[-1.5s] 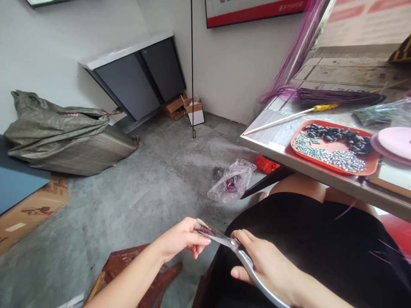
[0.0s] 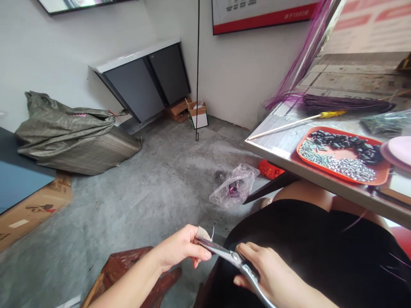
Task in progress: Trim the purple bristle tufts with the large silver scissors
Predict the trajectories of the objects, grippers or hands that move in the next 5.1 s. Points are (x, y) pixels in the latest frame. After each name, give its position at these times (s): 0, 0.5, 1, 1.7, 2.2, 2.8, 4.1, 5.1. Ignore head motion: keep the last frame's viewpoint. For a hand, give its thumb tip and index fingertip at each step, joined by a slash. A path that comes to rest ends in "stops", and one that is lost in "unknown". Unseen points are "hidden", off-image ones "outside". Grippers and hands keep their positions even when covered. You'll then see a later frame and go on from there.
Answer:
large silver scissors: (234, 257) (236, 258) (235, 254) (239, 250) (236, 249) (234, 248) (233, 249) (234, 252)
small purple bristle tuft piece: (203, 245) (205, 247) (205, 237) (206, 234) (205, 236) (205, 235) (206, 237) (202, 237)
left hand: (211, 260)/(206, 254) (209, 261)/(206, 254) (212, 252)/(212, 246) (209, 243)/(207, 237) (213, 253)/(215, 241) (213, 249)/(211, 240) (213, 252)/(211, 240) (213, 251)/(207, 240)
right hand: (236, 277)/(244, 272) (241, 277)/(247, 272) (234, 278)/(236, 260) (236, 272)/(236, 253) (232, 272)/(235, 251) (232, 272)/(235, 252) (229, 274)/(233, 251) (234, 270)/(239, 262)

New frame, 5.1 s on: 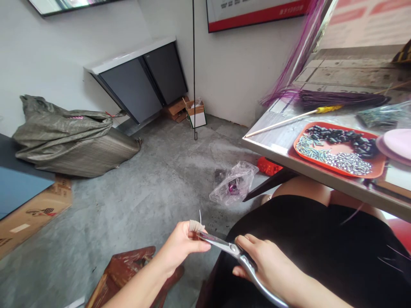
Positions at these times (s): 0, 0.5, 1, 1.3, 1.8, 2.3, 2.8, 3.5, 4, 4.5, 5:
left hand: (213, 249)/(207, 238) (214, 249)/(209, 236) (213, 249)/(206, 235) (213, 248)/(206, 237) (213, 249)/(206, 238) (211, 238)/(204, 232) (205, 231)/(204, 225) (210, 237)/(201, 218) (210, 237)/(201, 219) (209, 238)/(201, 220) (208, 240)/(201, 218)
right hand: (234, 267)/(240, 258) (229, 270)/(234, 249) (229, 270)/(237, 256) (234, 267)/(238, 256) (238, 267)/(239, 258) (233, 261)/(241, 254) (234, 265)/(239, 251) (230, 263)/(234, 245) (232, 260)/(237, 250) (233, 262)/(239, 254) (229, 263)/(233, 244)

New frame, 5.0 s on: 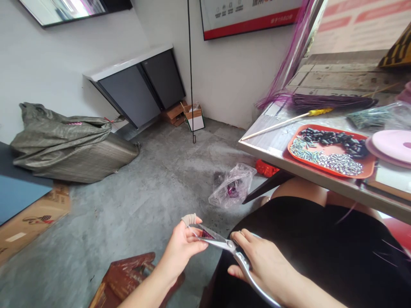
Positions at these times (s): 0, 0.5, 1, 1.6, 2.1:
right hand: (228, 268)/(232, 248) (231, 266)/(236, 255) (235, 265)/(239, 256) (226, 268)/(232, 252) (226, 271)/(236, 257)

